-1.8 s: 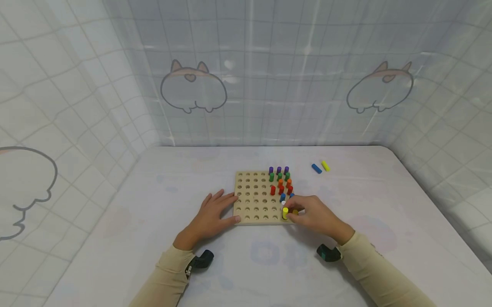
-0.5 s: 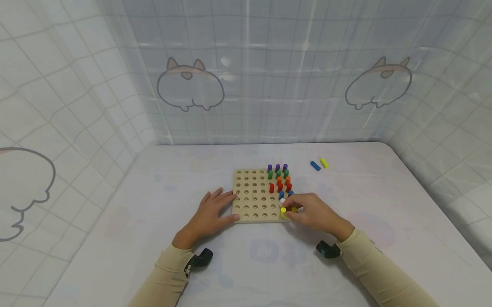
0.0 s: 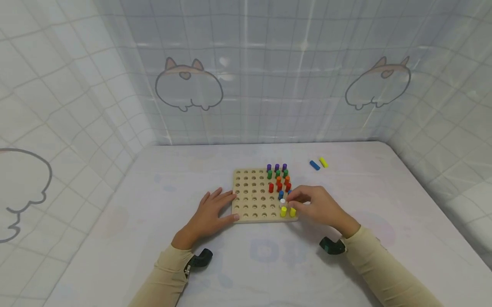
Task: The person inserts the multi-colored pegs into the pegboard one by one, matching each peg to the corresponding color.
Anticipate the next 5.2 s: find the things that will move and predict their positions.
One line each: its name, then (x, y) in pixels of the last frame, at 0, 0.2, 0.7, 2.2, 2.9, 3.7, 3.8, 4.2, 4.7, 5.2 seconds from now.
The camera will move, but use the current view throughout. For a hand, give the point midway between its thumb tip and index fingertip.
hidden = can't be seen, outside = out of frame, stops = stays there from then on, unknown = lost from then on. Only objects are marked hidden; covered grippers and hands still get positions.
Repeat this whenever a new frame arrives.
blue peg: (314, 165) (314, 165) (314, 165) (309, 161) (309, 160) (312, 162) (313, 163) (310, 165) (303, 171) (296, 174)
right hand: (282, 204) (285, 197) (310, 169) (307, 163) (306, 162) (309, 159) (308, 159) (305, 163) (298, 168) (290, 171)

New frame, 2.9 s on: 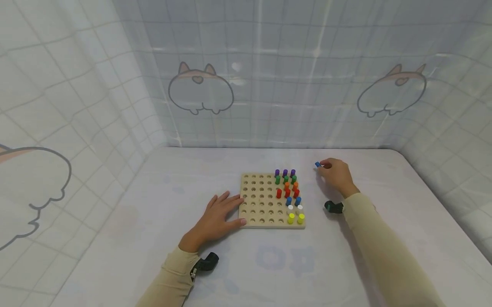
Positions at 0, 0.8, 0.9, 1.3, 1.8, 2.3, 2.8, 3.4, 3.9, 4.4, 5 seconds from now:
blue peg: (318, 165) (322, 168) (322, 169) (319, 171) (312, 176) (305, 180) (296, 181) (293, 183) (287, 189) (284, 193) (283, 194)
right hand: (315, 168) (318, 165) (318, 165) (314, 169) (307, 174) (299, 177) (291, 179) (287, 182) (281, 188) (277, 191) (276, 193)

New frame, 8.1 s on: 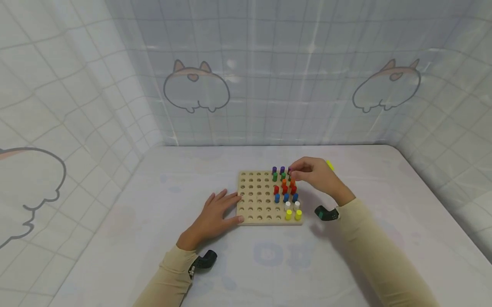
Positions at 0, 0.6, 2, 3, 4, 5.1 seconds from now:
yellow peg: (330, 165) (330, 165) (329, 164) (309, 178) (286, 200) (279, 212)
right hand: (285, 173) (325, 154) (324, 160) (304, 174) (277, 199) (272, 216)

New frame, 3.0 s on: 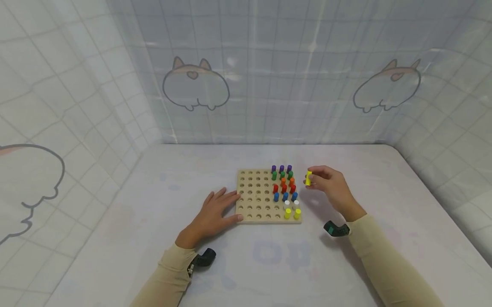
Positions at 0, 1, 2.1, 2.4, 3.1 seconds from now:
yellow peg: (308, 178) (285, 200) (278, 213) stops
right hand: (303, 174) (276, 199) (271, 216) stops

